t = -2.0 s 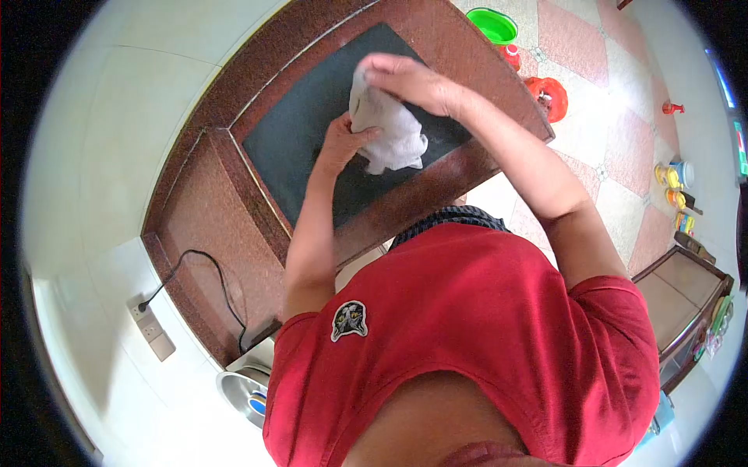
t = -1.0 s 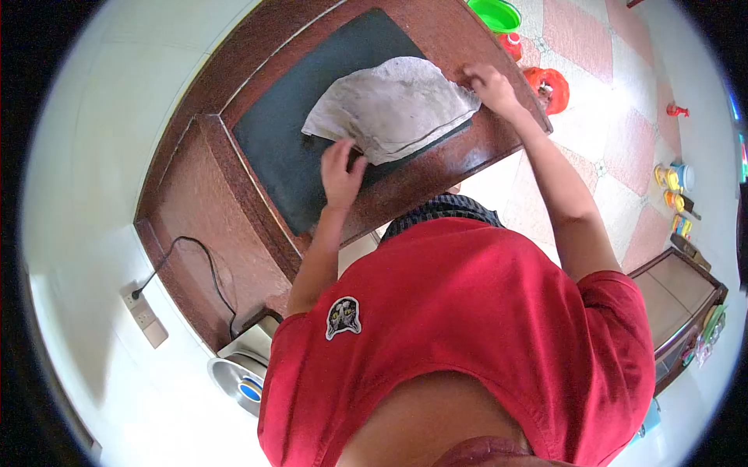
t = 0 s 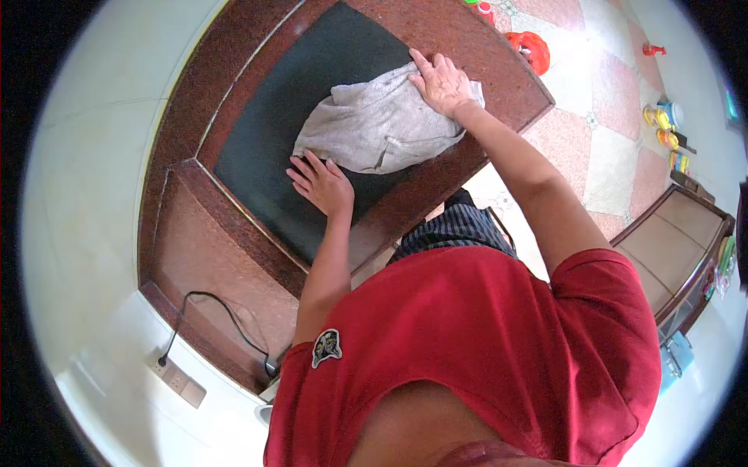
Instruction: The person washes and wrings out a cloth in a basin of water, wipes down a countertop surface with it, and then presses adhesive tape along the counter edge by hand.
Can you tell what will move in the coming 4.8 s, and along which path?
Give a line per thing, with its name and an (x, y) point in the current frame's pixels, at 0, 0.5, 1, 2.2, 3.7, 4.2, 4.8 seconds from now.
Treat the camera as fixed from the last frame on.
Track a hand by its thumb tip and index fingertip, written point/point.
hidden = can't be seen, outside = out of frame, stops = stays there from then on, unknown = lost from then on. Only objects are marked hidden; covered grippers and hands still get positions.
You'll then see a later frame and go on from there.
light gray cloth: (383, 121) (382, 117) (383, 111) (362, 93) (369, 146) (359, 131) (355, 140)
right hand: (411, 79)/(417, 53) (432, 88)/(444, 76) (428, 78)/(440, 71) (384, 57)/(383, 39) (437, 76)/(440, 71) (372, 108)/(368, 77) (375, 183)/(372, 150)

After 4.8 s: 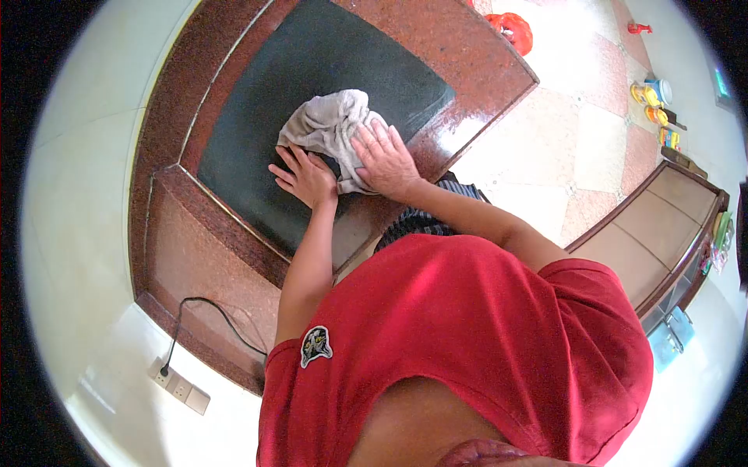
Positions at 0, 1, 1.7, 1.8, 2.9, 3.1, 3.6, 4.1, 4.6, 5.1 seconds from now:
light gray cloth: (335, 131) (375, 111) (382, 98) (385, 97) (387, 95) (386, 97) (386, 96) (385, 92) (339, 149) (359, 124)
right hand: (358, 173)/(353, 140) (421, 103)/(450, 82) (442, 90)/(449, 77) (441, 88)/(450, 73) (426, 106)/(446, 74) (428, 102)/(443, 78) (437, 91)/(444, 74) (406, 104)/(408, 88) (390, 161)/(379, 155) (426, 87)/(422, 63)

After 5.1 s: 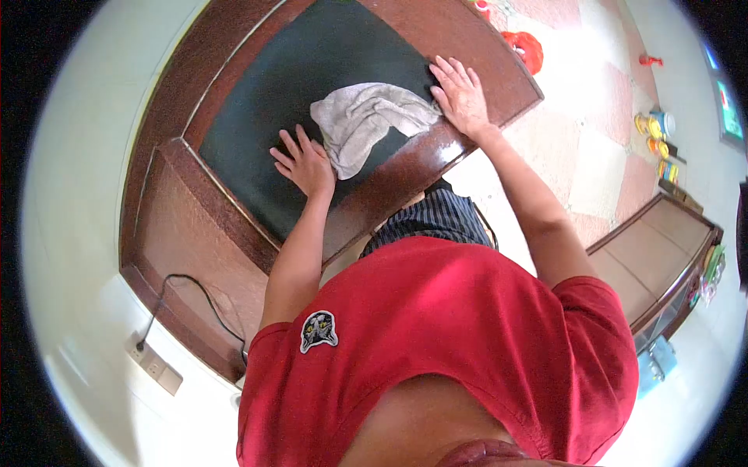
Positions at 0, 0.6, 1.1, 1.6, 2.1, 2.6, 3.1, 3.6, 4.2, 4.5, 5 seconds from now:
light gray cloth: (365, 119) (375, 75) (351, 110) (341, 122) (276, 127) (353, 62) (262, 161) (326, 52) (253, 146) (235, 87) (325, 4)
left hand: (313, 141)/(298, 125) (313, 142)/(295, 130) (260, 198)/(243, 203) (261, 198)/(244, 199) (263, 197)/(246, 197) stops
right hand: (435, 89)/(433, 66) (380, 68)/(371, 48) (358, 126)/(338, 111) (367, 110)/(345, 101) (274, 125)/(260, 111) (354, 51)/(348, 33) (255, 175)/(243, 166) (328, 53)/(331, 37) (247, 163)/(232, 159) (234, 85)/(229, 84) outside/(322, 1)

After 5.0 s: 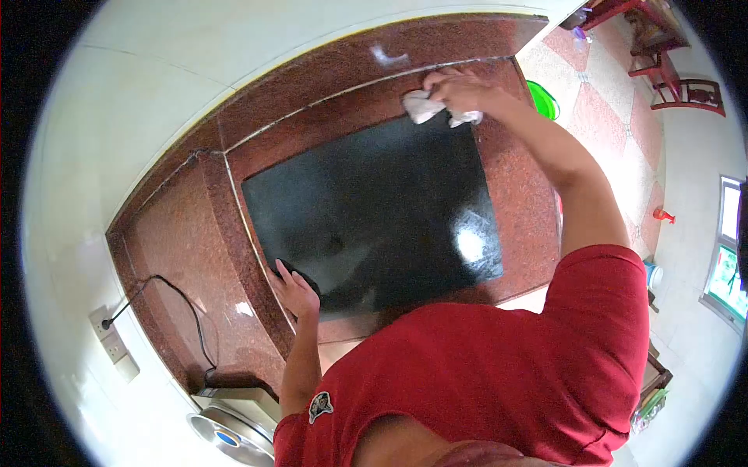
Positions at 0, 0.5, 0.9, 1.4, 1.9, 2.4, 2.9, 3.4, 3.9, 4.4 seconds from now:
light gray cloth: (435, 106) (503, 150) (441, 87) (505, 83) (508, 179) (507, 118) (500, 107) (475, 104) stops
left hand: (293, 272)/(276, 259) (298, 271)/(280, 260) (421, 233)/(415, 207) stops
right hand: (448, 106)/(436, 105) (514, 143)/(508, 134) (454, 88)/(433, 81) (509, 76)/(516, 67) (510, 167)/(520, 149) (522, 81)/(529, 82) (498, 64)/(499, 59) (520, 73)/(527, 75) (521, 81)/(528, 78) (523, 79)/(528, 81)

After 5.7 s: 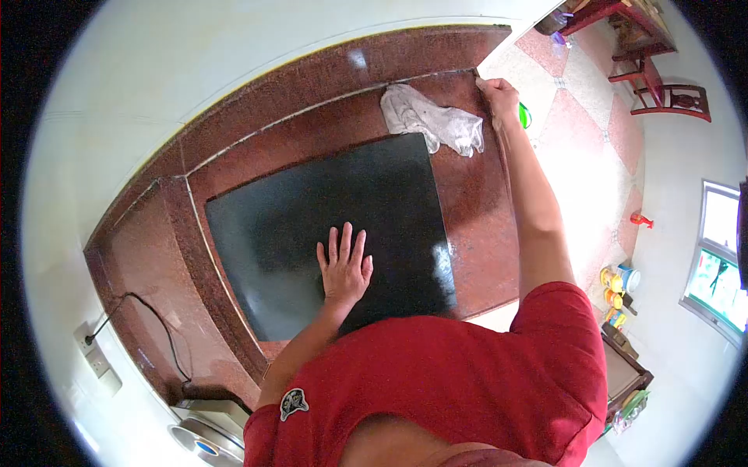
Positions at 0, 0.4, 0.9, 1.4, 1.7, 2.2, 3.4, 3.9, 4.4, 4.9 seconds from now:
light gray cloth: (430, 120) (427, 120) (430, 124) (439, 117) (439, 105) (492, 183) (483, 253) (494, 253) (491, 240) (485, 229)
right hand: (476, 82)/(481, 86) (460, 145)/(455, 138) (470, 143)/(475, 129) (488, 110)/(494, 105) (481, 86)/(488, 83) (511, 243)/(523, 234) (460, 311)/(468, 305) (520, 257)/(531, 249) (511, 251)/(517, 249) (510, 249)/(519, 249)

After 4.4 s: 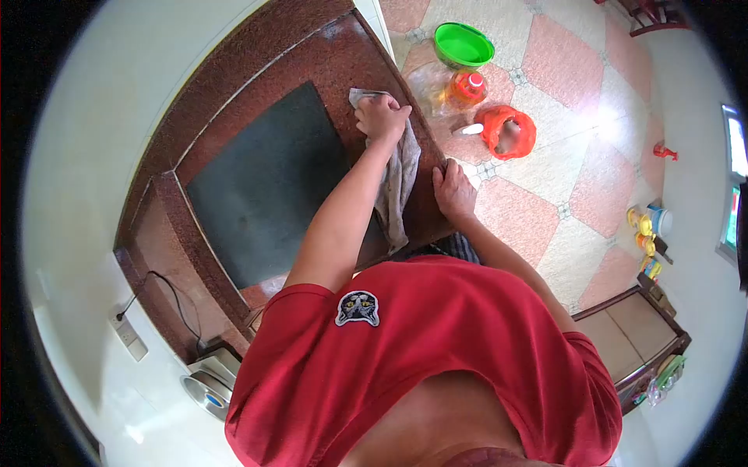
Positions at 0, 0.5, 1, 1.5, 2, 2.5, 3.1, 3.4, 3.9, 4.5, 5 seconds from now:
light gray cloth: (397, 160) (384, 149) (384, 149) (384, 149) (384, 149) (384, 149) (384, 149) (384, 149) (384, 149) (378, 157) (396, 139)
left hand: (409, 109)/(395, 110) (391, 77)/(381, 82) (372, 48)/(357, 56) (337, 77)/(338, 71) (334, 120)/(336, 116) (342, 138)/(343, 128) (346, 150)/(351, 158) (363, 159)/(364, 160) (369, 168)/(362, 169) (368, 168)/(368, 158) (399, 163)/(402, 149)
right hand: (436, 170)/(449, 168) (435, 169)/(451, 168) (435, 170)/(450, 168) (434, 169)/(449, 170) (433, 168)/(450, 171) (433, 167)/(450, 170) (434, 165)/(451, 168) (434, 166)/(450, 165) (422, 117)/(433, 96) (386, 119)/(385, 104) (415, 103)/(419, 92)

